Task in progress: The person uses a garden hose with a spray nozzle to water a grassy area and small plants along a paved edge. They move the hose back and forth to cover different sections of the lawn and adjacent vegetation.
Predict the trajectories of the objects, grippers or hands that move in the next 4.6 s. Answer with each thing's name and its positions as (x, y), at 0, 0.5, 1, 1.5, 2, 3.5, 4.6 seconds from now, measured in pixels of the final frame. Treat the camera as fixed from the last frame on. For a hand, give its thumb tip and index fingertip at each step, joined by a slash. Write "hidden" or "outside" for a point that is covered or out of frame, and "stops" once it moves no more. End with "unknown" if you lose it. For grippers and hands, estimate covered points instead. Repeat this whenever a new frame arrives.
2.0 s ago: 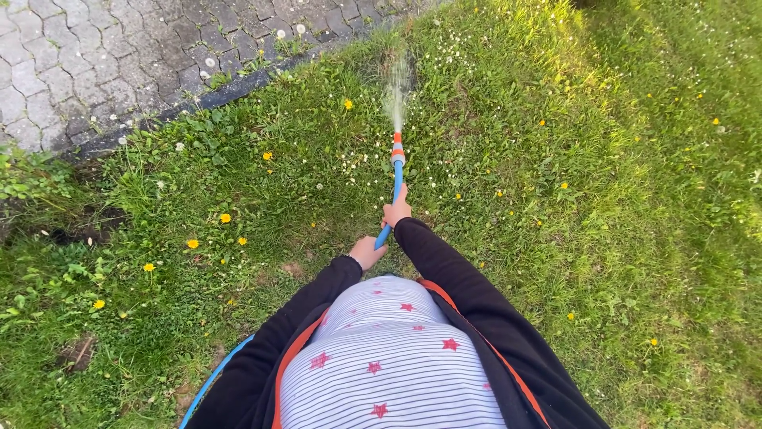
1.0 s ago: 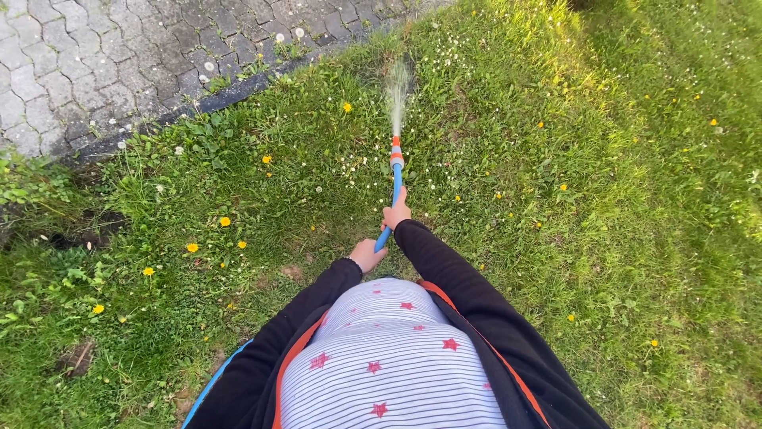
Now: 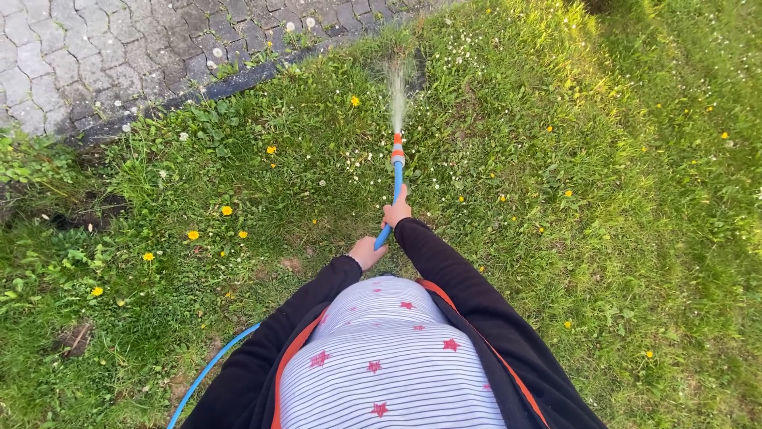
blue garden hose with orange spray nozzle: (398, 180) (394, 183) (386, 185) (378, 189) (366, 200) (371, 208) (343, 219)
left hand: (387, 247)/(378, 257) (386, 248)/(378, 257) (383, 249)/(374, 258) (378, 255)/(368, 264) (372, 265)/(362, 274) (392, 271)/(386, 282) (390, 272)/(383, 282)
right hand: (387, 207)/(406, 186) (386, 209)/(404, 188) (380, 212)/(394, 189) (372, 216)/(387, 192) (363, 227)/(376, 202) (373, 234)/(379, 206) (357, 242)/(352, 213)

